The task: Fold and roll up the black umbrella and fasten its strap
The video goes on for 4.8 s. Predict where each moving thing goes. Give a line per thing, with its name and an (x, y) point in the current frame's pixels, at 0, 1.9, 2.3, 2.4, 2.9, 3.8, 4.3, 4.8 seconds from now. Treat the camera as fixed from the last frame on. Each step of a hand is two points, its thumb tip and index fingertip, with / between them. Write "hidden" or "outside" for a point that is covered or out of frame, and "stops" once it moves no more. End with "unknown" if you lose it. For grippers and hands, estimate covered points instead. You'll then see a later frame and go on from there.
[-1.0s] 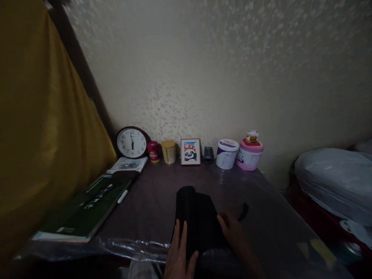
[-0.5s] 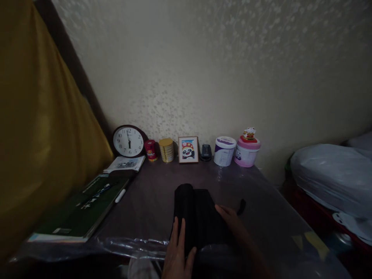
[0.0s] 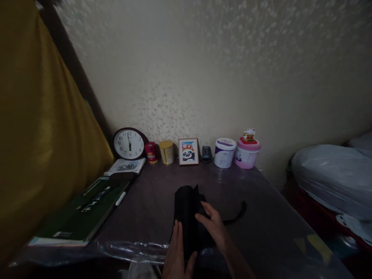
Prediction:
right hand: (197, 214)/(198, 202) (186, 189)/(182, 185) (179, 240)/(172, 228) (193, 245)/(185, 236) (218, 217)/(214, 214) (198, 209)/(195, 201) (192, 199)/(190, 193) (185, 196)/(186, 187)

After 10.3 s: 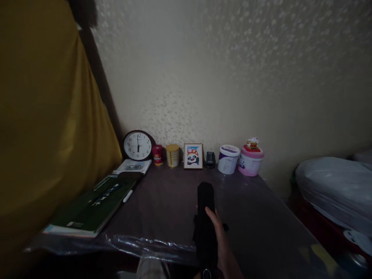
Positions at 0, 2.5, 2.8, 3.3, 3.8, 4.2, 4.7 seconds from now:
black folding umbrella: (206, 225) (203, 228) (202, 229) (201, 229) (201, 228) (201, 225) (195, 225)
right hand: (210, 229)/(212, 212) (201, 215)/(202, 209) (201, 213)/(203, 208) (199, 214)/(202, 209) (197, 214)/(203, 210) (197, 216)/(202, 210) (195, 218)/(197, 207)

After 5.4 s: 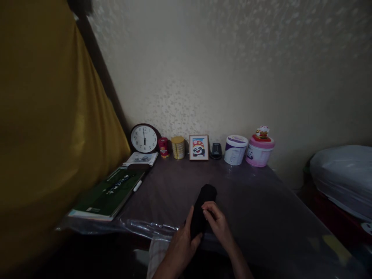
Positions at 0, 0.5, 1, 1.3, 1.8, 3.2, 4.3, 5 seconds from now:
black folding umbrella: (201, 213) (200, 212) (201, 211) (201, 212) (199, 213) (198, 214) (191, 212) (192, 210)
left hand: (199, 234)/(191, 207) (197, 233)/(194, 210) (196, 236)/(199, 215) (196, 238)/(196, 214) (195, 234)/(190, 212) (182, 244)/(190, 217) (181, 234)/(172, 215) (169, 226)/(170, 209)
right hand: (205, 210)/(203, 211) (211, 210)/(208, 211) (203, 205)/(202, 208) (199, 205)/(196, 208) (198, 208)/(192, 203) (194, 203)/(193, 206) (232, 207)/(230, 209) (232, 207)/(230, 209)

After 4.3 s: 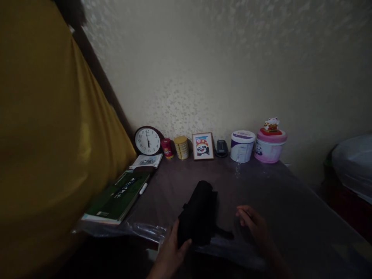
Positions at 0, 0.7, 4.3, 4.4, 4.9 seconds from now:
black folding umbrella: (196, 215) (197, 213) (209, 208) (210, 208) (214, 212)
left hand: (186, 239)/(178, 218) (173, 231)/(174, 212) (203, 235)/(197, 218) (201, 235)/(196, 218) (204, 248)/(198, 219)

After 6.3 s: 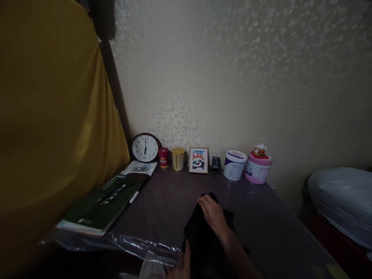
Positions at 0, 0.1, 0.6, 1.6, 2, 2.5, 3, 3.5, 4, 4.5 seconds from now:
black folding umbrella: (206, 234) (205, 234) (205, 232) (204, 231) (209, 229) (206, 231) (205, 227) (202, 225) stops
left hand: (184, 268)/(188, 241) (185, 269)/(188, 242) (192, 273)/(192, 231) (191, 262)/(189, 234) (188, 270)/(188, 239) (193, 262)/(186, 230) (195, 257)/(187, 229) (196, 258)/(188, 229) (195, 260)/(189, 233) (195, 263)/(188, 237)
right hand: (202, 201)/(197, 203) (199, 202)/(195, 204) (197, 203)/(194, 205) (203, 198)/(201, 192) (184, 227)/(180, 233) (240, 225)/(236, 222) (231, 223)/(228, 220) (214, 220)/(212, 210) (190, 218)/(191, 204) (184, 220)/(183, 216)

